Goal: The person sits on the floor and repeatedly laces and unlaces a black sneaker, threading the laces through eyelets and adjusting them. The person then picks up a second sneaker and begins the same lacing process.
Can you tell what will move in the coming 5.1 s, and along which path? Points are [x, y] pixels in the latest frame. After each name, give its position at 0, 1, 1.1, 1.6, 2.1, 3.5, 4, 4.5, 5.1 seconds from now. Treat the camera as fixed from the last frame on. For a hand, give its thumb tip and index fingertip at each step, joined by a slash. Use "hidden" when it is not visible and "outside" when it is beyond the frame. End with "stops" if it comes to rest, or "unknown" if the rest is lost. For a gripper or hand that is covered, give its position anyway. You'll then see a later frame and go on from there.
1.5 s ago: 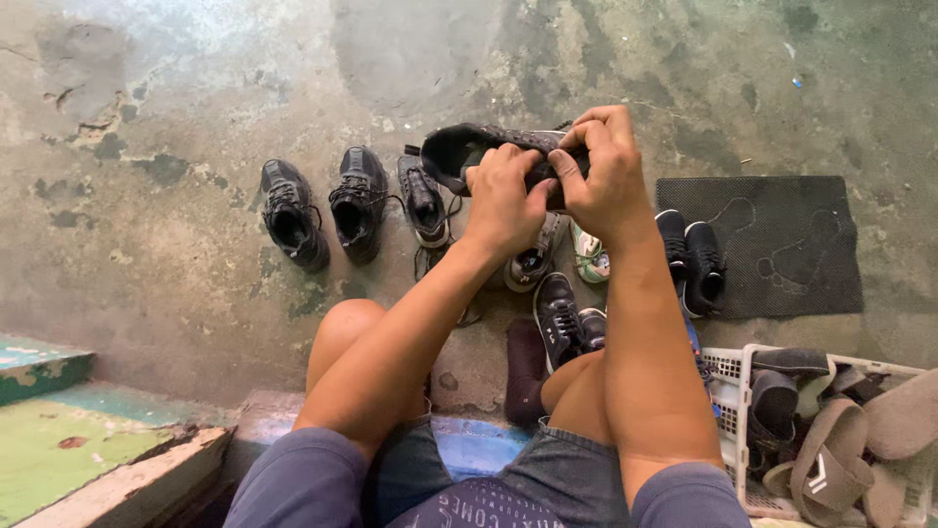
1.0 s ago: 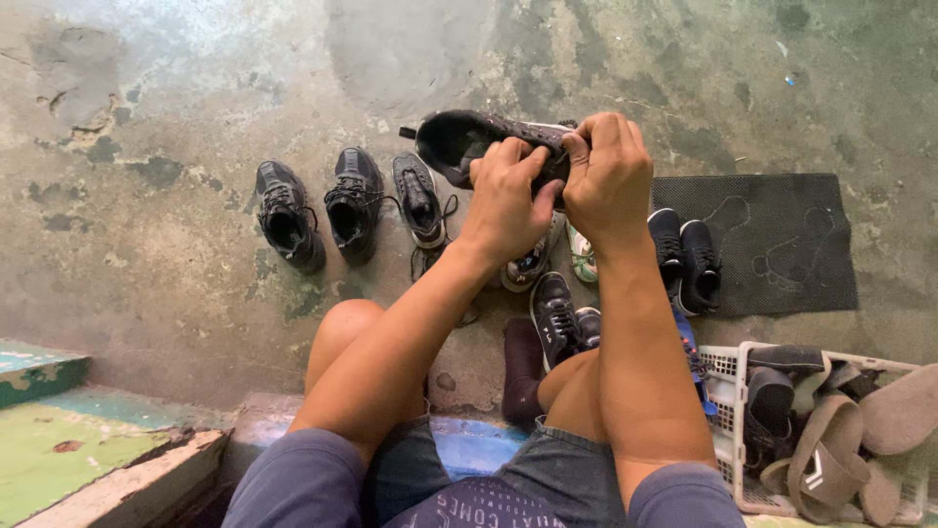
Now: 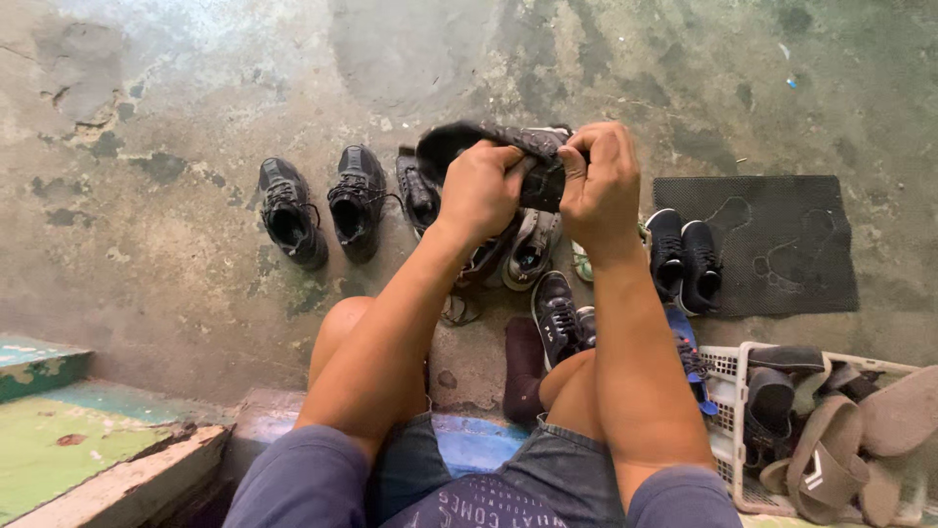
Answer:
black sneaker with white sole: [520, 147] [520, 150] [519, 151] [519, 146] [510, 128] [530, 98] [541, 97] [567, 146] [513, 157]
black shoelace: [560, 129] [562, 130] [561, 128] [565, 124] [565, 112] [456, 104] [495, 122] [525, 152] [526, 139]
left hand: [528, 164]/[525, 157] [540, 179]/[544, 172] [540, 177]/[545, 170] [543, 158]/[537, 184] [545, 146]/[536, 183] [445, 126]/[504, 114] [471, 133]/[526, 130] [559, 198]/[513, 112] [519, 171]/[484, 75]
right hand: [562, 143]/[577, 150] [572, 151]/[574, 153] [569, 152]/[572, 155] [567, 147]/[575, 154] [552, 158]/[561, 157] [515, 164]/[600, 82] [547, 182]/[613, 74] [588, 174]/[629, 73] [542, 150]/[550, 128]

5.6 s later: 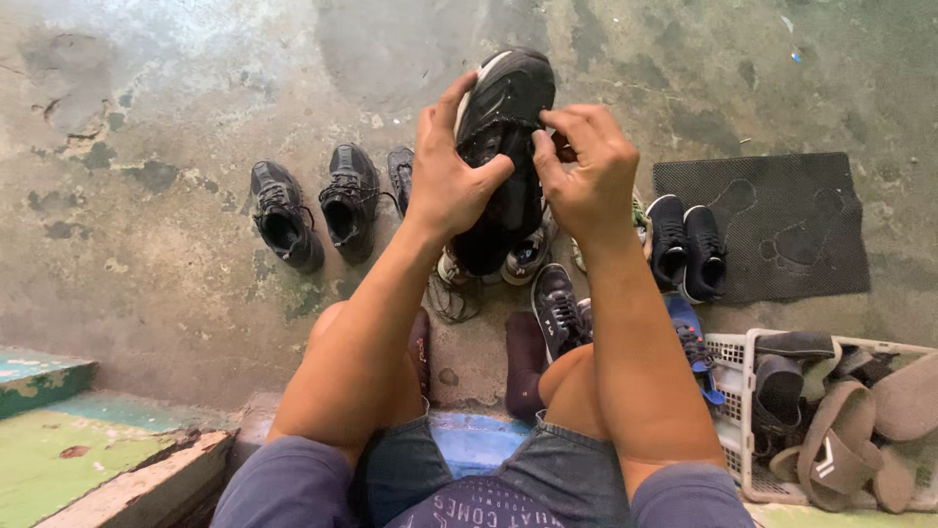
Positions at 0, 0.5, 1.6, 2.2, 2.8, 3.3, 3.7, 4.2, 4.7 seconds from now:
black shoelace: [522, 126] [534, 127] [558, 107] [585, 109] [632, 110] [539, 131] [573, 111] [553, 154] [546, 141]
left hand: [500, 156]/[468, 67] [509, 159]/[477, 65] [501, 153]/[469, 64] [490, 153]/[464, 66] [488, 159]/[469, 72] [499, 160]/[473, 72] [490, 155]/[464, 65] [503, 159]/[477, 70] [509, 165]/[487, 73]
right hand: [540, 133]/[544, 115] [561, 123]/[563, 126] [592, 91]/[590, 96] [642, 73]/[640, 80] [730, 83]/[726, 100] [539, 130]/[544, 118] [626, 103]/[623, 107] [549, 135]/[557, 110] [556, 139]/[559, 129]

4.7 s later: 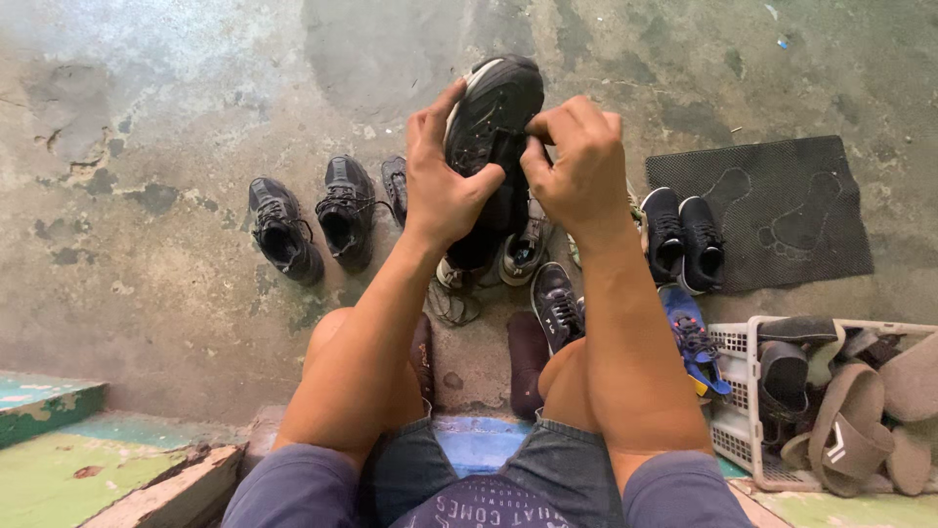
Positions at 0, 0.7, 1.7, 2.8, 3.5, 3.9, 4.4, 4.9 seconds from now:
black sneaker with white sole: [491, 151] [489, 145] [451, 119] [409, 170] [459, 168] [474, 173] stops
black shoelace: [525, 141] [570, 190] [498, 123] [637, 134] [489, 151] [539, 129] [514, 142] [518, 142]
left hand: [491, 166]/[463, 78] [474, 157]/[441, 77] [453, 124]/[384, 62] [407, 167]/[372, 62] [464, 157]/[412, 58] [477, 164]/[426, 63] [488, 162]/[421, 73] [490, 153]/[418, 59]
right hand: [534, 138]/[537, 128] [604, 101]/[612, 89] [476, 174]/[483, 169] [889, 125]/[876, 119] [489, 142]/[496, 135] [570, 94]/[575, 99] [524, 147]/[514, 118] [522, 135]/[525, 132]

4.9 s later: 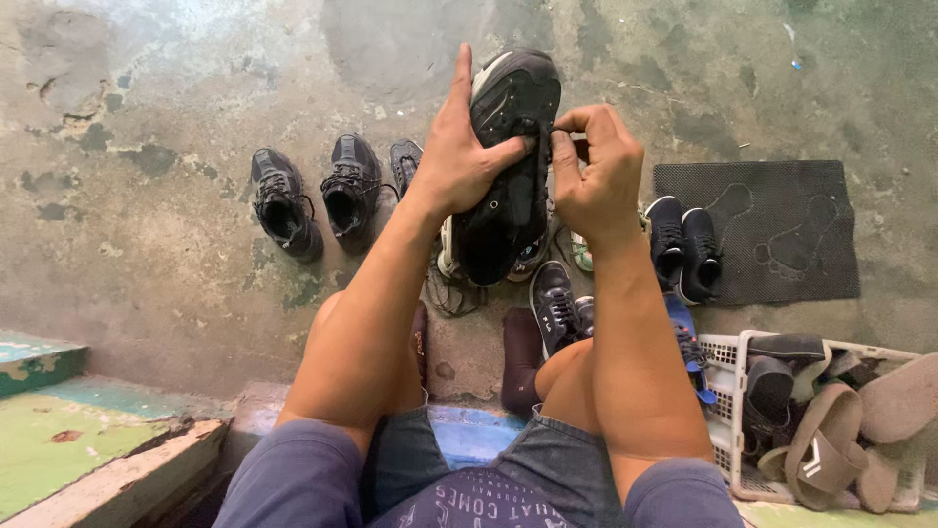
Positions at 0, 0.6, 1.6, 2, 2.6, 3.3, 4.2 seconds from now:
black sneaker with white sole: [509, 166] [510, 170] [504, 167] [535, 137] [563, 138] [508, 148] [516, 177]
black shoelace: [554, 138] [553, 141] [552, 235] [560, 237] [558, 234] hidden [561, 139]
left hand: [520, 146]/[457, 42] [527, 145]/[474, 58] [504, 144]/[452, 69] [536, 184]/[536, 97] [555, 159]/[554, 148] [506, 158]/[510, 34] [533, 157]/[525, 48]
right hand: [559, 131]/[563, 128] [559, 127]/[563, 125] [534, 148]/[545, 119] [568, 132]/[578, 119] [591, 142]/[598, 127] [520, 165]/[542, 154] [570, 120]/[574, 130]

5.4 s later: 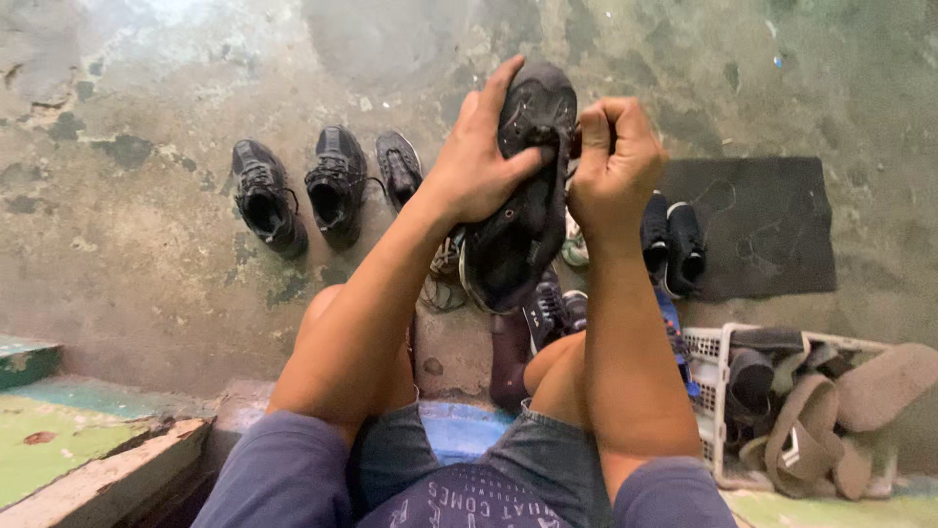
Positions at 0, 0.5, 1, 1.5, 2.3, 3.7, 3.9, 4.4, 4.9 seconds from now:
black sneaker with white sole: [528, 183] [520, 191] [528, 93] [545, 86] [536, 80] [531, 106] [534, 105] [552, 104] [571, 94]
black shoelace: [573, 139] hidden hidden hidden [565, 125] [576, 185] [581, 175] [584, 160] [582, 169]
left hand: [545, 155]/[516, 48] [523, 152]/[478, 67] [543, 143]/[553, 114] [553, 112]/[553, 105] [542, 100]/[522, 98] [572, 155]/[564, 136] [568, 148]/[562, 132] [549, 156]/[555, 118] [576, 126]/[574, 101]
right hand: [598, 99]/[596, 118] [544, 148]/[551, 116] [558, 128]/[581, 108] [534, 137]/[577, 121] [537, 135]/[573, 111] [593, 131]/[595, 136] [592, 126]/[593, 132] [603, 112]/[601, 114] [620, 117]/[616, 117]

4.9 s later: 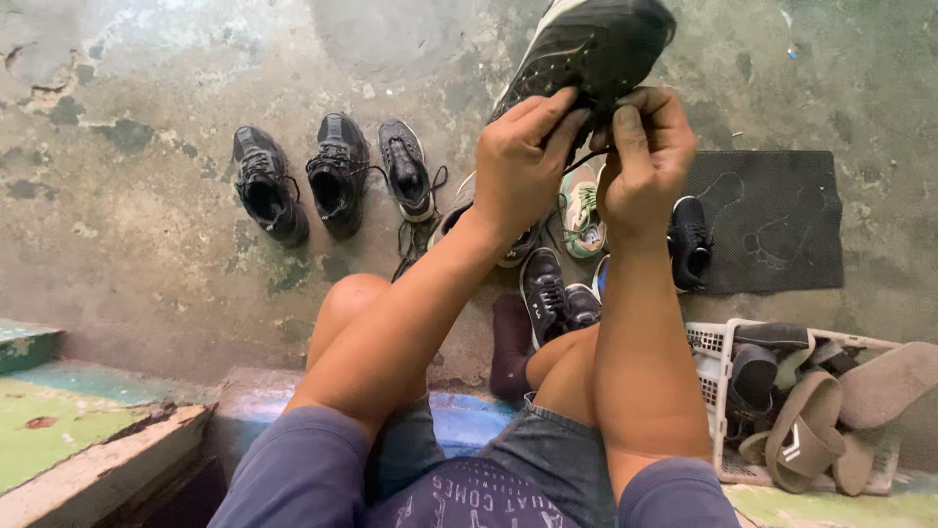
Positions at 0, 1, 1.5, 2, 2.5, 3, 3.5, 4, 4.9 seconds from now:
black sneaker with white sole: [575, 79] [564, 90] [569, 91] [557, 96] [539, 86] [545, 94] [538, 63] [563, 85] [543, 97]
black shoelace: [585, 158] [574, 174] [561, 202] [589, 167] [556, 171] [551, 173] [565, 170] [582, 167] [580, 164]
left hand: [579, 113]/[578, 86] [576, 131]/[575, 123] [586, 123]/[589, 136] [580, 128]/[582, 128] [554, 132]/[565, 119] [564, 130]/[568, 116] [546, 98]/[549, 81] [563, 118]/[564, 104] [550, 113]/[545, 99]
right hand: [625, 104]/[621, 104] [637, 82]/[631, 76] [646, 96]/[653, 68] [653, 89]/[648, 57] [647, 85]/[629, 57] [634, 78]/[632, 52] [568, 92]/[581, 103] [617, 105]/[610, 118] [635, 90]/[622, 99]

